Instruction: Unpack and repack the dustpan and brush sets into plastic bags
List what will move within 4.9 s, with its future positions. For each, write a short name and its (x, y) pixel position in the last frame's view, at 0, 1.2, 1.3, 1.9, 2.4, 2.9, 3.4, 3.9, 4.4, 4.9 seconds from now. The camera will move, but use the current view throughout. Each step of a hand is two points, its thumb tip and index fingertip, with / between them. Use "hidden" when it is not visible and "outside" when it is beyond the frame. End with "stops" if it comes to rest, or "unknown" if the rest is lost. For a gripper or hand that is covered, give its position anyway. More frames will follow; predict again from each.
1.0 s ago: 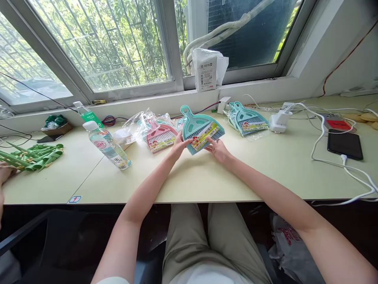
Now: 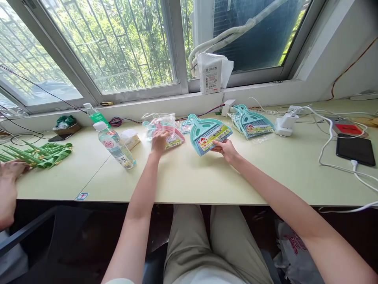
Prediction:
teal dustpan and brush set: (207, 133) (203, 142) (207, 137) (205, 134) (208, 129) stops
clear plastic bag: (159, 125) (183, 124) (186, 125) (188, 117) (201, 123) (201, 128) (206, 125) (207, 125) (205, 128) (205, 129)
left hand: (166, 138)/(173, 137) (184, 134)/(188, 133) (189, 135)/(193, 135) (180, 129)/(181, 125) (205, 142)/(208, 138) (200, 137)/(203, 134) (207, 143)/(206, 139) stops
right hand: (213, 141)/(213, 139) (210, 146)/(209, 143) (213, 144)/(213, 141) (210, 142)/(211, 140) (212, 139)/(214, 138) (209, 141)/(211, 138) (209, 142)/(211, 138) (216, 134)/(218, 132) (211, 139)/(212, 135) (210, 142)/(212, 138)

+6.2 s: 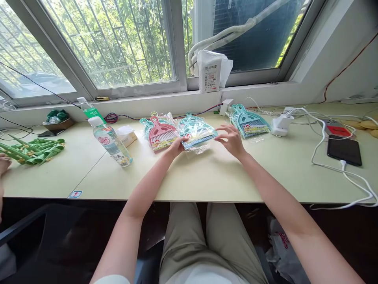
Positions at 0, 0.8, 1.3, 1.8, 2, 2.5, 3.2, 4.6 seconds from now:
teal dustpan and brush set: (198, 133) (207, 133) (211, 129) (201, 129) (200, 112) (184, 119) stops
clear plastic bag: (198, 135) (206, 133) (211, 130) (202, 130) (202, 113) (189, 120) stops
teal dustpan: (250, 121) (250, 121) (250, 121) (250, 121) (250, 121) (250, 121) (244, 124) (189, 129)
small teal brush: (251, 121) (251, 121) (251, 121) (251, 121) (251, 121) (251, 121) (245, 124) (189, 130)
colorful paper label: (255, 128) (255, 128) (255, 128) (255, 128) (255, 128) (255, 128) (247, 132) (228, 146)
clear plastic bag: (252, 125) (252, 125) (252, 125) (252, 125) (252, 125) (252, 125) (245, 128) (191, 136)
left hand: (189, 139)/(188, 137) (201, 139)/(193, 126) (206, 147)/(206, 140) (192, 136)/(183, 126) (184, 132)/(180, 128) (190, 139)/(193, 141) (195, 142)/(198, 145) (181, 130)/(178, 126)
right hand: (217, 138)/(214, 137) (221, 137)/(222, 129) (225, 135)/(229, 131) (216, 137)/(224, 133) (220, 122)/(228, 119) (204, 121)/(207, 120) (254, 126)/(259, 127) (233, 140)/(235, 138)

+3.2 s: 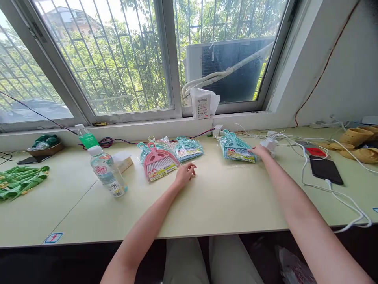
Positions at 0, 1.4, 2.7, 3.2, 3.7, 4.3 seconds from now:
teal dustpan: (237, 148) (189, 154) (204, 155) (207, 176) (197, 174) (198, 178)
small teal brush: (238, 148) (189, 156) (203, 157) (205, 176) (217, 174) (228, 173)
colorful paper label: (241, 155) (226, 171) (249, 171) stops
clear plastic bag: (239, 151) (190, 160) (152, 151) (155, 150) stops
left hand: (194, 166)/(196, 170) (181, 155)/(176, 151) (176, 151)/(174, 144) (196, 160)/(200, 162) (188, 161)/(185, 166) (188, 167)/(184, 169)
right hand: (246, 149)/(251, 150) (229, 163)/(231, 161) (212, 159)/(213, 157) (210, 162)/(207, 163) unknown

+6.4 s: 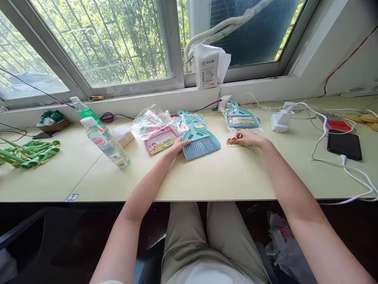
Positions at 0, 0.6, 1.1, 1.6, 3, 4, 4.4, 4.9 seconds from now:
teal dustpan: (199, 142) (210, 146) (204, 136) (202, 129) (199, 136) (206, 127) (204, 126) (207, 125)
small teal brush: (198, 143) (206, 145) (203, 136) (202, 128) (198, 135) (206, 127) (204, 126) (207, 125)
colorful paper label: hidden (204, 154) (204, 144) (206, 134) (203, 139) (209, 131) (205, 133) (210, 132)
clear plastic bag: (151, 123) (151, 123) (151, 123) (151, 123) (159, 124) (190, 114) (196, 116) (203, 118)
left hand: (193, 140)/(192, 138) (204, 144)/(204, 138) (198, 142)/(196, 132) (194, 134)/(189, 125) (167, 132)/(169, 131) (187, 127)/(180, 117) (195, 133)/(198, 128) (196, 133)/(186, 119)

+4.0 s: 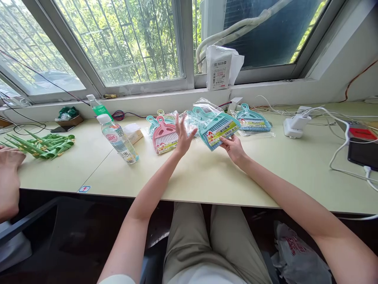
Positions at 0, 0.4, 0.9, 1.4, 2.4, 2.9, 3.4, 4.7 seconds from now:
teal dustpan: (216, 128) (214, 127) (218, 126) (212, 130) (201, 140) (200, 141) (217, 125) (205, 129)
small teal brush: (216, 128) (214, 127) (218, 126) (212, 128) (200, 140) (198, 139) (215, 124) (205, 129)
colorful paper label: (221, 133) (219, 134) (223, 133) (219, 135) (210, 146) (214, 139) (219, 131) (208, 135)
clear plastic bag: (201, 114) (208, 116) (214, 118) (208, 123) (199, 133) (200, 135) (213, 115) (205, 134)
left hand: (197, 128)/(190, 117) (205, 133)/(208, 129) (206, 134)/(196, 119) (206, 144)/(214, 135) (209, 142)/(209, 128) (214, 150)/(228, 139) (200, 126)/(196, 123) (196, 137)/(198, 133)
right hand: (220, 137)/(223, 133) (217, 138)/(219, 135) (219, 137)/(223, 134) (213, 142)/(217, 138) (207, 147)/(209, 141) (207, 150)/(209, 146) (218, 136)/(223, 133) (227, 135)/(225, 131)

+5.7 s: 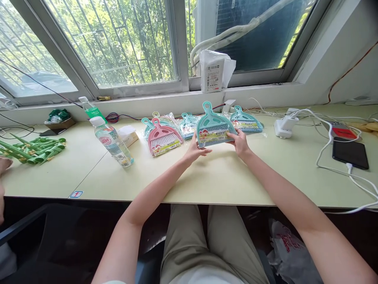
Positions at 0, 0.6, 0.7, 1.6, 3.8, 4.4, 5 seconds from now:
teal dustpan: (214, 129) (186, 116) (187, 120) (197, 121) stops
small teal brush: (214, 129) (184, 115) (185, 119) (198, 121) stops
colorful paper label: (214, 136) (194, 125) (193, 128) (199, 132) hidden hidden hidden
clear plastic bag: (214, 129) (186, 117) (186, 120) (196, 121) stops
teal dustpan and brush set: (246, 121) (246, 121) (246, 121) hidden (210, 135) (206, 135) (209, 146)
colorful paper label: (246, 125) (246, 125) (246, 125) hidden (217, 139) (213, 140) (288, 124)
clear plastic bag: (247, 125) (247, 125) (247, 125) hidden (148, 137) (157, 135) (157, 135)
left hand: (211, 149)/(203, 132) (179, 133)/(176, 131) (179, 134)/(177, 132) (192, 139)/(198, 139) (138, 134)/(134, 131) (194, 134)/(192, 129) (196, 137)/(199, 136)
right hand: (226, 133)/(230, 129) (209, 123)/(215, 120) (204, 126)/(209, 122) unknown

